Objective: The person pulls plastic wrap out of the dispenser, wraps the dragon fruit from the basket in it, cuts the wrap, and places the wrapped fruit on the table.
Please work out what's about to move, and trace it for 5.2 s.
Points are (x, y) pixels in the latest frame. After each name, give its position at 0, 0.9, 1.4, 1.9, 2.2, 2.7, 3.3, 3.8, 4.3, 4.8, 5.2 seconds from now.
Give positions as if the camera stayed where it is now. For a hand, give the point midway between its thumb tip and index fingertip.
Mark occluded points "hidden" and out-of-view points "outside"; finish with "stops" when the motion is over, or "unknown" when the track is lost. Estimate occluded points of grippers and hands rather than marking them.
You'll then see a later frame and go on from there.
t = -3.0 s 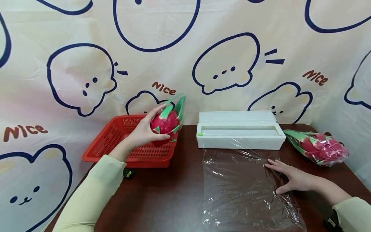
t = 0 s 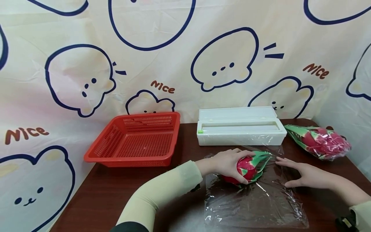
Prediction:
clear plastic wrap sheet: (251, 187) (251, 187) (251, 187) (251, 187) (251, 187) (248, 182) (248, 182) (247, 177) (247, 170) (245, 165) (242, 164)
left hand: (249, 168) (216, 180) (210, 219) (207, 223) (206, 226) (205, 217) (207, 221) (205, 207) (205, 177) (213, 154) (223, 150)
right hand: (275, 173) (287, 193) (287, 214) (291, 225) (293, 222) (292, 212) (292, 212) (296, 204) (290, 180) (270, 154) (251, 150)

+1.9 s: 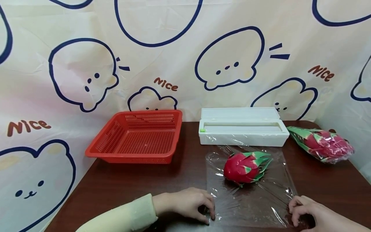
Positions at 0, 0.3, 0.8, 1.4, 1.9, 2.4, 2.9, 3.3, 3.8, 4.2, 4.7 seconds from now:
clear plastic wrap sheet: (251, 187) (251, 187) (250, 182) (250, 182) (249, 177) (249, 170) (247, 165) (244, 164) stops
left hand: (207, 222) (207, 224) (206, 216) (208, 220) (206, 205) (207, 175) (215, 154) (226, 150) (232, 151) (234, 152) (233, 149)
right hand: (292, 226) (293, 223) (293, 213) (293, 213) (297, 205) (292, 181) (273, 155) (254, 150) (244, 152) stops

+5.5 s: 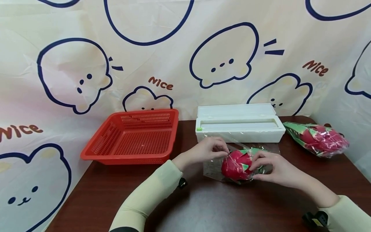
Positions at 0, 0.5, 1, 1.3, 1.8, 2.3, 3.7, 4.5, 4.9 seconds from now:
pink dragon fruit with green tips: (241, 164) (241, 164) (241, 164) (241, 164) (241, 164) (242, 165) (241, 158) (240, 154) (240, 154)
clear plastic wrap sheet: (240, 162) (240, 163) (240, 163) (240, 162) (240, 163) (241, 164) (243, 157) (243, 155) (245, 154)
left hand: (225, 155) (230, 154) (231, 152) (229, 149) (225, 153) (230, 163) (227, 149) (230, 152) (229, 151)
right hand: (248, 175) (249, 172) (246, 163) (244, 160) (247, 154) (245, 159) (239, 149) (251, 137) (273, 159)

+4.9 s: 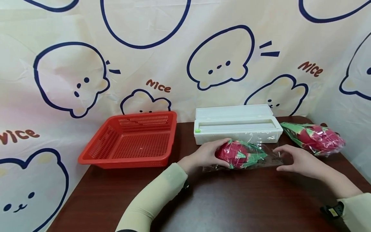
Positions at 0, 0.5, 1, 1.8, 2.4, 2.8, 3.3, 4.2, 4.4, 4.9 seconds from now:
clear plastic wrap sheet: (243, 155) (243, 155) (241, 155) (237, 155) (238, 155) (237, 155) (237, 154) (234, 152) stops
left hand: (228, 152) (227, 152) (227, 153) (227, 153) (227, 153) (227, 153) (226, 151) (225, 149) (223, 144) (204, 158)
right hand: (271, 160) (272, 157) (272, 164) (255, 149) (256, 145) (250, 146) (249, 144) (233, 150) stops

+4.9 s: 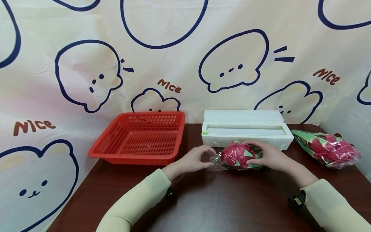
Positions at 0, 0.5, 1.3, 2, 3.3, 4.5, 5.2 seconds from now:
clear plastic wrap sheet: (239, 156) (239, 155) (242, 153) (243, 154) (244, 154) stops
left hand: (211, 160) (208, 161) (217, 148) (222, 155) (231, 151) stops
right hand: (241, 152) (241, 151) (241, 150) (241, 150) (254, 152) (251, 150) (250, 150)

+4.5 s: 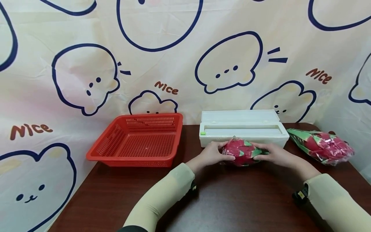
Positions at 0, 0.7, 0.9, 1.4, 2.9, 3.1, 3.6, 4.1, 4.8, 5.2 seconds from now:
left hand: (230, 149) (228, 149) (228, 149) (227, 152) (223, 149) (215, 144) (203, 137) (203, 134) stops
right hand: (248, 150) (247, 150) (247, 150) (249, 152) (249, 140) (245, 136) (233, 125) (217, 124) (204, 130) (200, 133)

